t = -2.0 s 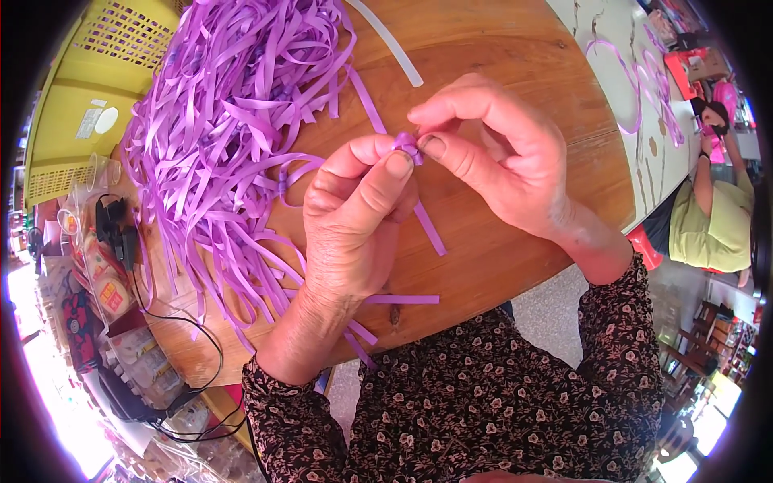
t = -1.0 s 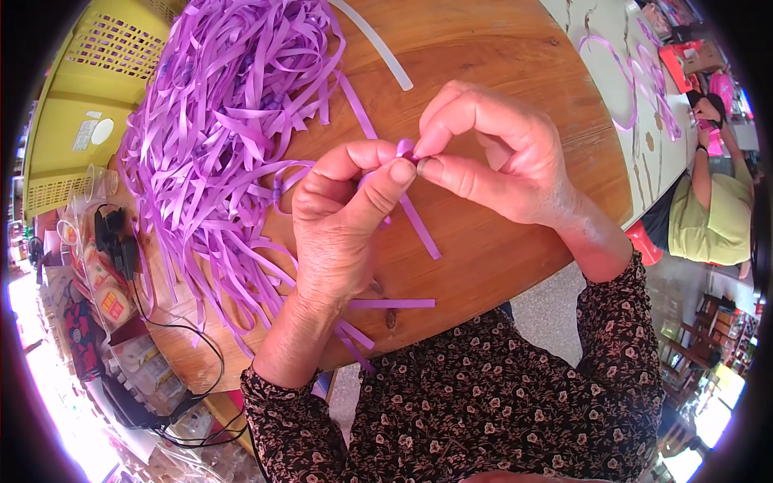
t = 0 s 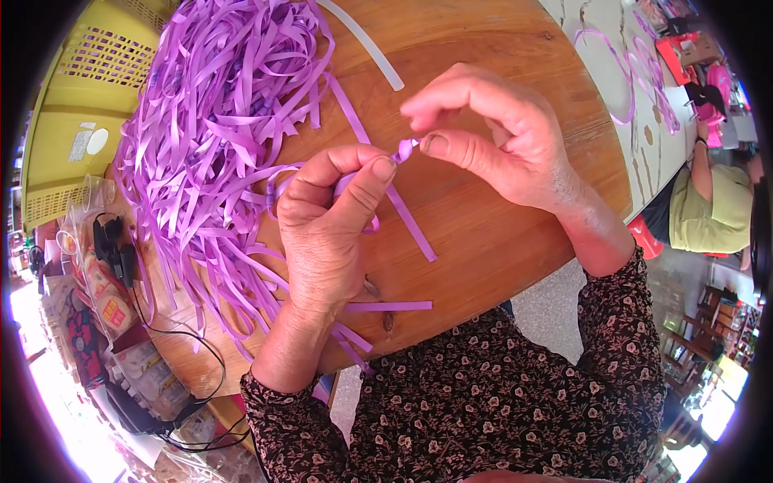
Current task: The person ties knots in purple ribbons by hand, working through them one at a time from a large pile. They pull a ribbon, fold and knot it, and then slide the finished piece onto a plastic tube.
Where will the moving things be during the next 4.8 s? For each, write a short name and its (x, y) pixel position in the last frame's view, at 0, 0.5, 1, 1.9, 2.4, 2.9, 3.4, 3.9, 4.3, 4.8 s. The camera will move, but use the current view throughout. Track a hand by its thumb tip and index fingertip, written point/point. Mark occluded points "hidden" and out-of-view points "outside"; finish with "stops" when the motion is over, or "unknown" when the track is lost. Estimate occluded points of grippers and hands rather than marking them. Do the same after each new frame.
purple ribbon with clasp: (403, 151) (357, 184) (428, 180) (479, 133) (427, 73) (337, 180) (372, 162) (411, 90) (410, 91) (413, 163)
left hand: (381, 170)/(379, 156) (395, 166)/(393, 156) (413, 181)/(412, 179) (416, 194)/(406, 179) (315, 163)/(311, 137) (332, 166)/(365, 177) (310, 195)/(306, 187) (143, 227)/(144, 218) (121, 250)/(127, 236) (124, 219)/(132, 194)
right hand: (428, 145)/(418, 121) (433, 182)/(407, 148) (482, 187)/(462, 159) (599, 69)/(588, 64) (623, 24)/(615, 8) (370, 205)/(317, 169) (462, 144)/(467, 132) (640, 89)/(639, 84) (659, 93)/(654, 84) (683, 73)/(670, 39)

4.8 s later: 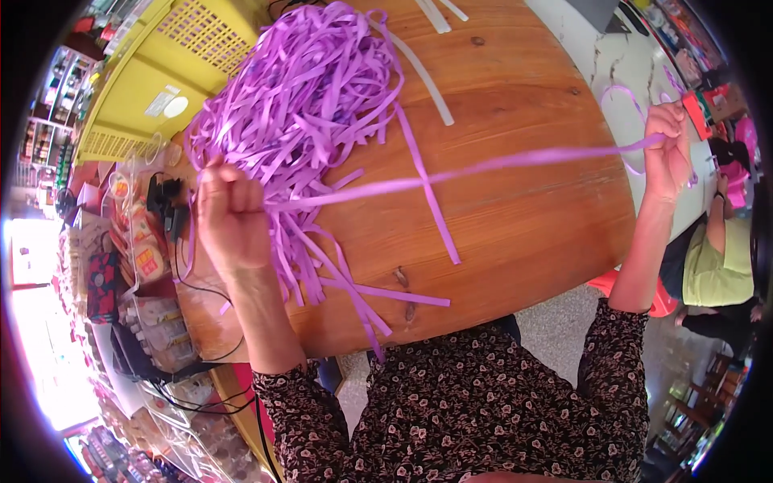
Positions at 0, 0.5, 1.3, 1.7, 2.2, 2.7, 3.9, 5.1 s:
purple ribbon with clasp: (453, 175) (428, 238) (421, 233) (417, 205) (423, 207) (429, 207) (439, 190) (632, 128)
left hand: (206, 172)/(219, 155) (367, 195)/(375, 172) (378, 208)/(375, 191) (383, 213)/(378, 198) (388, 215)/(383, 204) (393, 217)/(386, 207) (389, 208)/(386, 200) (393, 208)/(396, 186)
right hand: (686, 119)/(675, 88) (436, 177)/(413, 163) (417, 202)/(406, 184) (414, 210)/(405, 193) (414, 212)/(410, 195) (417, 213)/(408, 199) (409, 213)/(397, 183) (678, 93)/(683, 75)

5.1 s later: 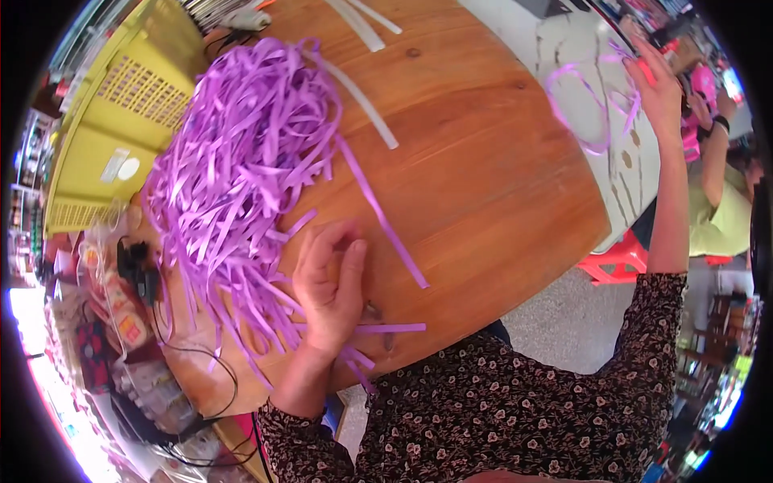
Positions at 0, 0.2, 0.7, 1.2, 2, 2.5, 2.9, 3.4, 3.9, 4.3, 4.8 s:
purple ribbon with clasp: hidden hidden (315, 153) (358, 132) (343, 263) (390, 219) (407, 184) (405, 207) (379, 203) (384, 188) (386, 201)
left hand: (353, 244)/(351, 220) (349, 245)/(344, 230) (360, 250)/(359, 243) (349, 242)/(344, 223) (115, 312)/(112, 302) (280, 230)/(232, 194) (349, 220)/(345, 216) (383, 201)/(399, 195) (368, 204)/(379, 199) (368, 199)/(370, 192) (374, 212)/(377, 205)
right hand: (635, 56)/(636, 36) (512, 61)/(501, 40) (325, 152)/(319, 147) (395, 131)/(379, 143) (442, 227)/(430, 210) (430, 207)/(423, 201) (473, 164)/(467, 156) (429, 205)/(425, 192) (411, 208)/(407, 196) (441, 157)/(424, 131) (418, 208)/(410, 194)

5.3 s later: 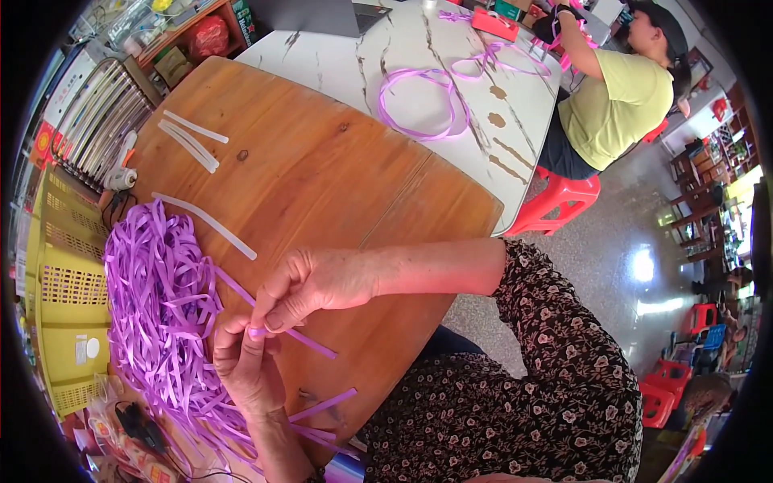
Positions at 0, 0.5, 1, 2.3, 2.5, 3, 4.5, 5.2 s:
purple ribbon with clasp: (257, 332) (244, 306) (251, 308) (273, 316) (272, 319) (271, 318) (270, 313) (263, 328)
left hand: (251, 327)/(245, 319) (252, 323)/(247, 315) (264, 319)/(259, 311) (276, 318)/(274, 312) (277, 316)/(273, 311) (273, 327)/(264, 318) (274, 324)/(268, 313) (273, 321)/(275, 309)
right hand: (277, 336)/(262, 338) (264, 313)/(237, 305) (276, 308)/(250, 306) (292, 315)/(265, 306) (286, 317)/(273, 308) (273, 308)/(271, 310) (283, 301)/(279, 296) (297, 323)/(265, 313)

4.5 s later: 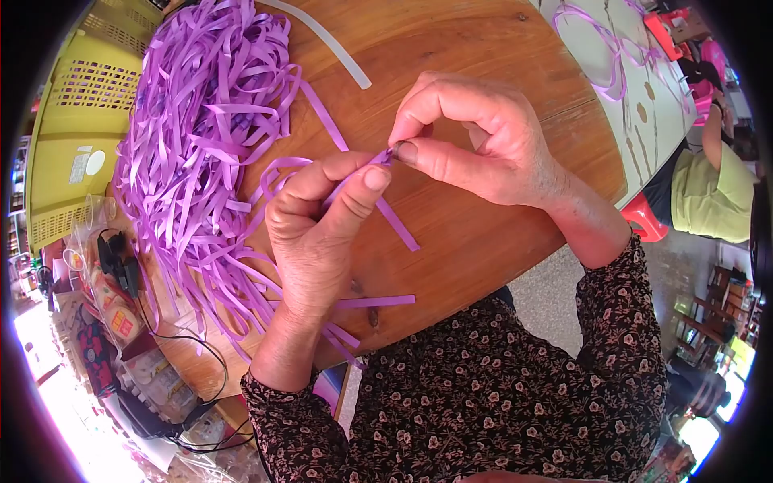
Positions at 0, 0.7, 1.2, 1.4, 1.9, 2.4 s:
purple ribbon with clasp: (379, 159) (354, 176) (377, 162) (376, 163) (370, 149) (275, 163)
left hand: (377, 177)/(373, 158) (374, 173)/(384, 158) (362, 169)/(362, 167) (359, 171)/(361, 170) (342, 165)/(358, 169) (218, 215)/(236, 213)
right hand: (409, 151)/(411, 142) (402, 189)/(373, 155) (410, 167)/(410, 150) (413, 163)/(414, 148) (392, 161)/(370, 119) (367, 262)/(318, 228)

